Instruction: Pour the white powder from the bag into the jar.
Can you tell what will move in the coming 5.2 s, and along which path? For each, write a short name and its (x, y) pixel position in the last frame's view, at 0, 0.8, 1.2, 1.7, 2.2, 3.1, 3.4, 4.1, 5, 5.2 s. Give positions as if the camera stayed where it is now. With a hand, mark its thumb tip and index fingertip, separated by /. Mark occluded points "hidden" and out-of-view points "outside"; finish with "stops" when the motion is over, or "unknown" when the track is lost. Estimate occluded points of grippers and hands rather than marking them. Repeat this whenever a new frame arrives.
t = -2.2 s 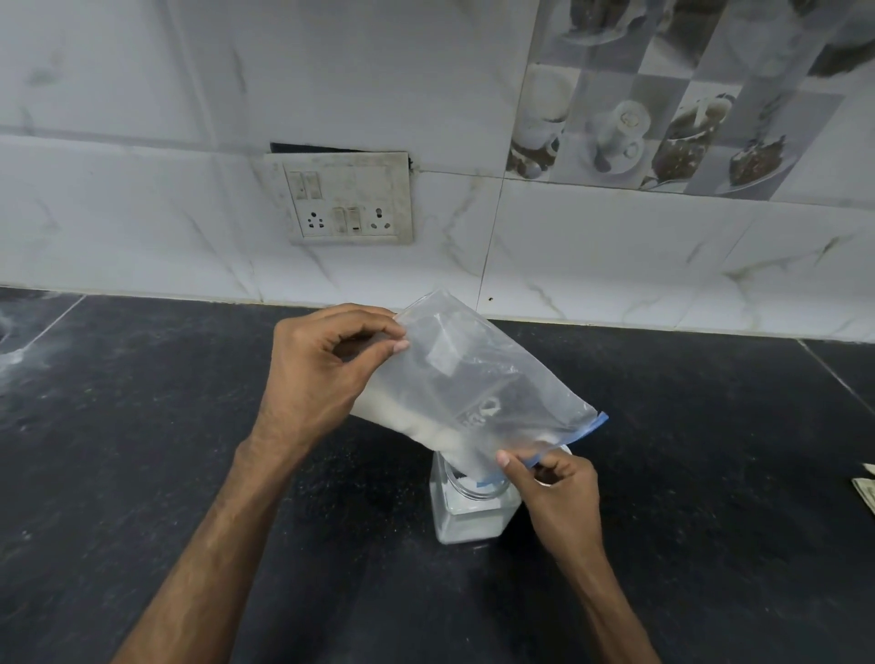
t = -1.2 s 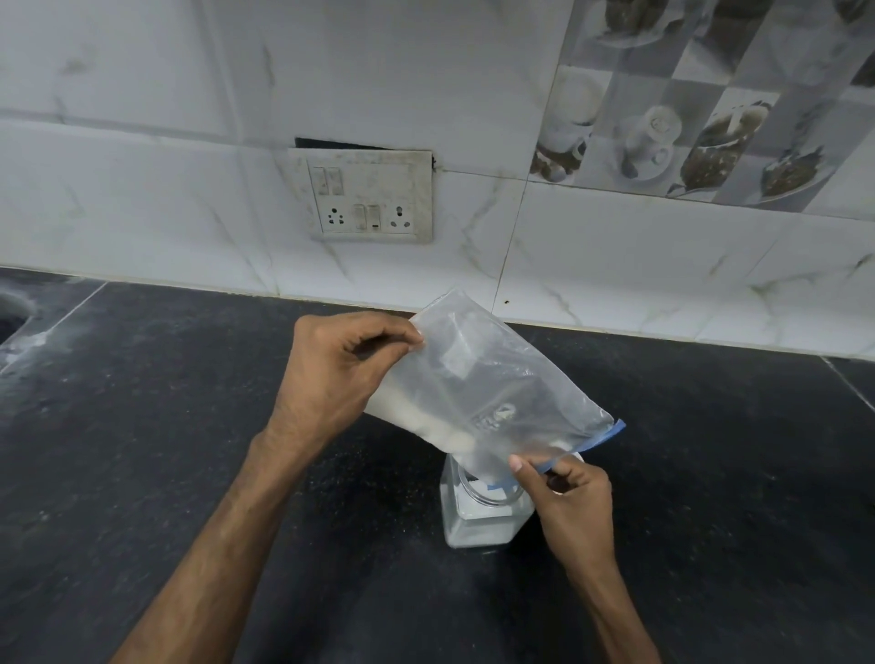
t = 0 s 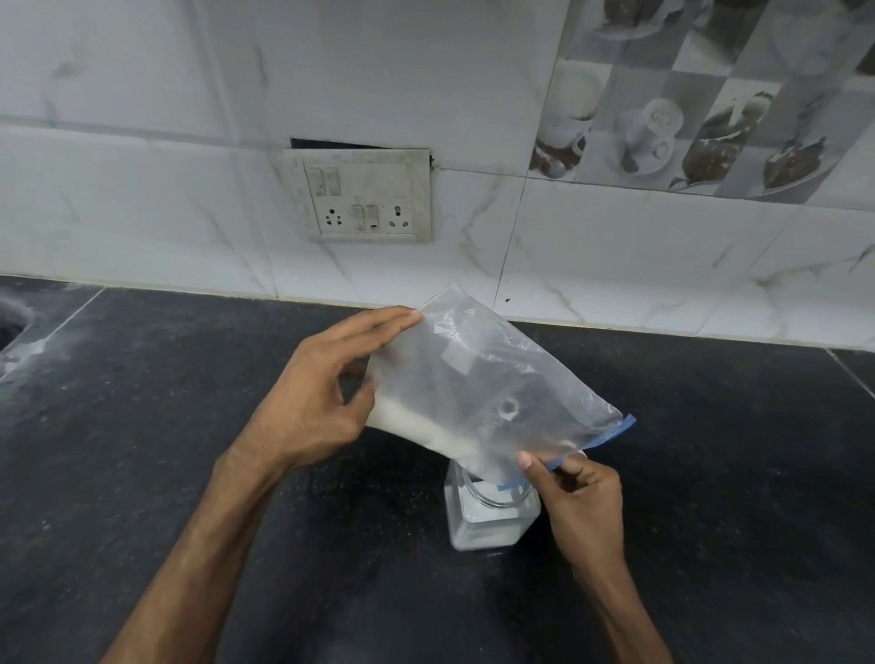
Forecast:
left hand: (364, 382)/(415, 312) (378, 383)/(402, 361) (371, 390)/(395, 359) (370, 389)/(391, 373) (372, 388)/(392, 366) (365, 384)/(384, 363) (370, 387)/(388, 366) (356, 393)/(378, 372) stops

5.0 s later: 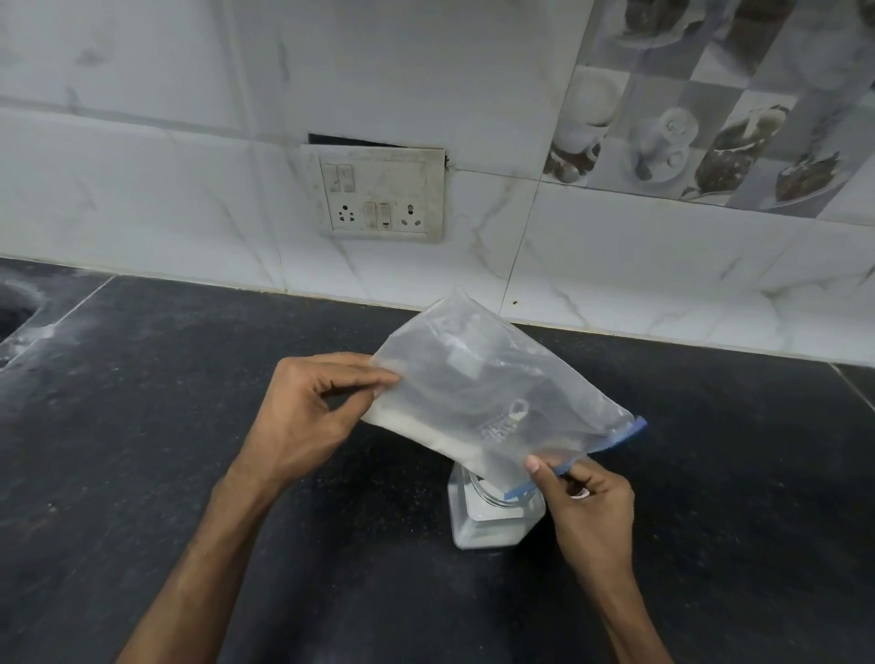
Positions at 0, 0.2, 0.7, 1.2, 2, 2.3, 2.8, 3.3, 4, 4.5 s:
right hand: (530, 462)/(539, 490) (532, 459)/(537, 485) stops

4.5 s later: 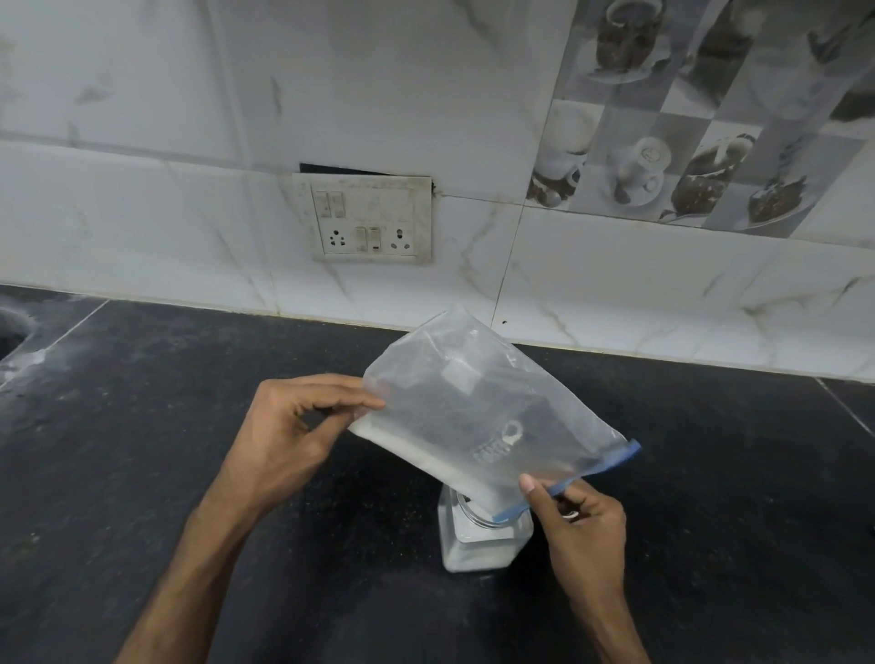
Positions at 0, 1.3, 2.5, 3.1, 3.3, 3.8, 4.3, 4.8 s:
clear zip bag with blue seal: (484, 415) (482, 410) (477, 412) (481, 408) (483, 410) (471, 411) (475, 409) (467, 409)
left hand: (358, 411)/(383, 394) (355, 404)/(379, 388) (351, 405)/(371, 392) (353, 409)/(372, 392) (353, 409)/(372, 392) (352, 407)/(369, 389) (370, 412)/(361, 349) (369, 414)/(354, 341)
right hand: (521, 481)/(524, 498) (517, 478)/(525, 501) (509, 480)/(518, 501) (514, 475)/(524, 499) (517, 476)/(525, 497) (507, 478)/(518, 501) (515, 474)/(517, 482) (509, 473)/(508, 478)

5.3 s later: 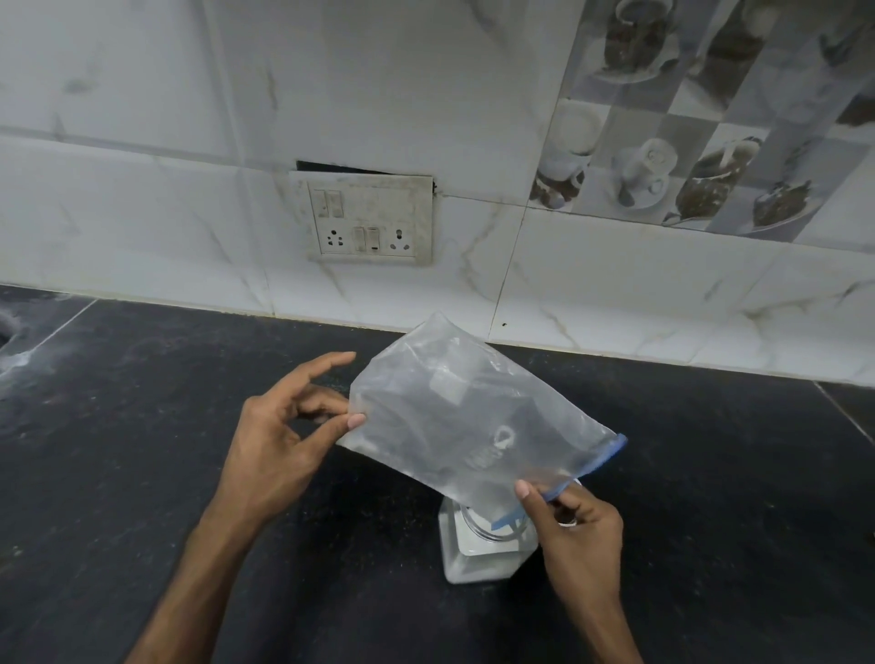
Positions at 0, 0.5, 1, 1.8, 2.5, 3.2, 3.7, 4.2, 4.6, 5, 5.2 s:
clear zip bag with blue seal: (473, 420) (482, 418) (473, 418) (485, 420) (508, 418) (506, 424) (512, 424) (518, 416) stops
left hand: (365, 419)/(356, 350) (370, 417)/(361, 349) (370, 414)/(361, 349) (384, 407)/(375, 342) (394, 389)/(390, 381) (425, 408)/(432, 379) (433, 417)/(442, 377) (423, 419)/(436, 395) (416, 416)/(432, 401) (409, 418)/(424, 405) (412, 412)/(423, 392)
right hand: (515, 488)/(517, 500) (516, 488)/(518, 497) (511, 492)/(515, 506) (519, 496)/(519, 497) (525, 493)/(529, 488) (516, 499)/(525, 486) (519, 499)/(528, 489) (520, 497)/(528, 486) (516, 504)/(523, 494) (519, 502)/(527, 492) (525, 498)/(533, 490)

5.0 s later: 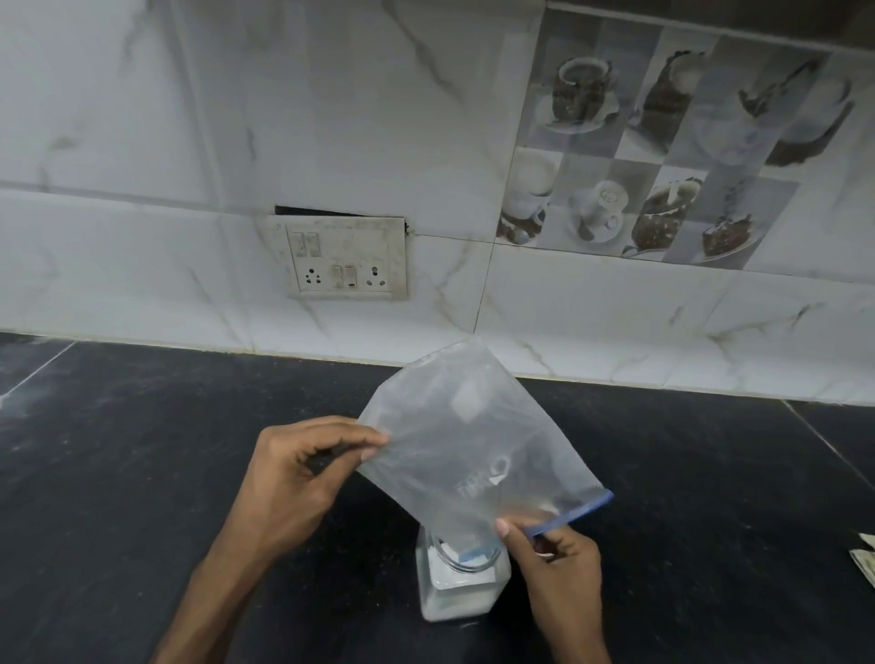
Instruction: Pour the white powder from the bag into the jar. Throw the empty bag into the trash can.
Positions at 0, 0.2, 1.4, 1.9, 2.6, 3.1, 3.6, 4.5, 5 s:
clear zip bag with blue seal: (477, 450) (479, 444) (462, 456) (446, 449) (445, 442) (434, 468) (427, 510) outside outside
left hand: (373, 450)/(387, 436) (376, 444)/(385, 423) (426, 445)/(369, 364) (397, 451)/(396, 432) (430, 454)/(436, 443) (400, 485)/(410, 439) (399, 502)/(376, 487) outside outside
right hand: (490, 531)/(496, 520) (495, 527)/(500, 518) (517, 469)/(537, 420) (514, 457)/(518, 437) (468, 472)/(478, 445) (482, 484)/(473, 454) (475, 497)/(482, 484) outside outside

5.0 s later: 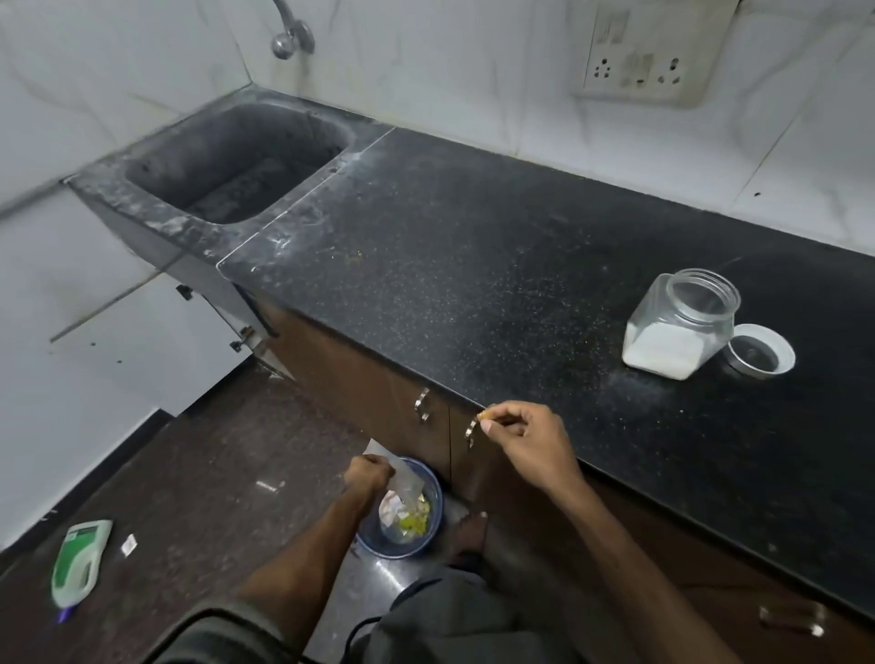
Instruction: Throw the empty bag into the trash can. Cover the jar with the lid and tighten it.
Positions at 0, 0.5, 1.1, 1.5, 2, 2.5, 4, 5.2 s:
clear zip bag with blue seal: (398, 476) (406, 492) (490, 478) (490, 478) hidden hidden hidden hidden
round metal jar lid with clear top: (757, 353) (757, 353) (757, 353) (757, 353) (757, 353) (753, 346) (699, 303) (690, 308)
left hand: (389, 469)/(390, 470) (401, 474)/(393, 474) (430, 341)/(418, 328) (538, 267)/(533, 253) (749, 292)/(706, 224) (741, 332)/(759, 241) (719, 321)/(693, 217) (706, 336)/(702, 264)
right hand: (483, 424)/(480, 423) (507, 407)/(505, 406) (571, 350)/(572, 346) (632, 329)/(637, 322) (781, 276)/(790, 269) (765, 294)/(778, 284) (675, 281)/(713, 268) (678, 296)/(717, 229)

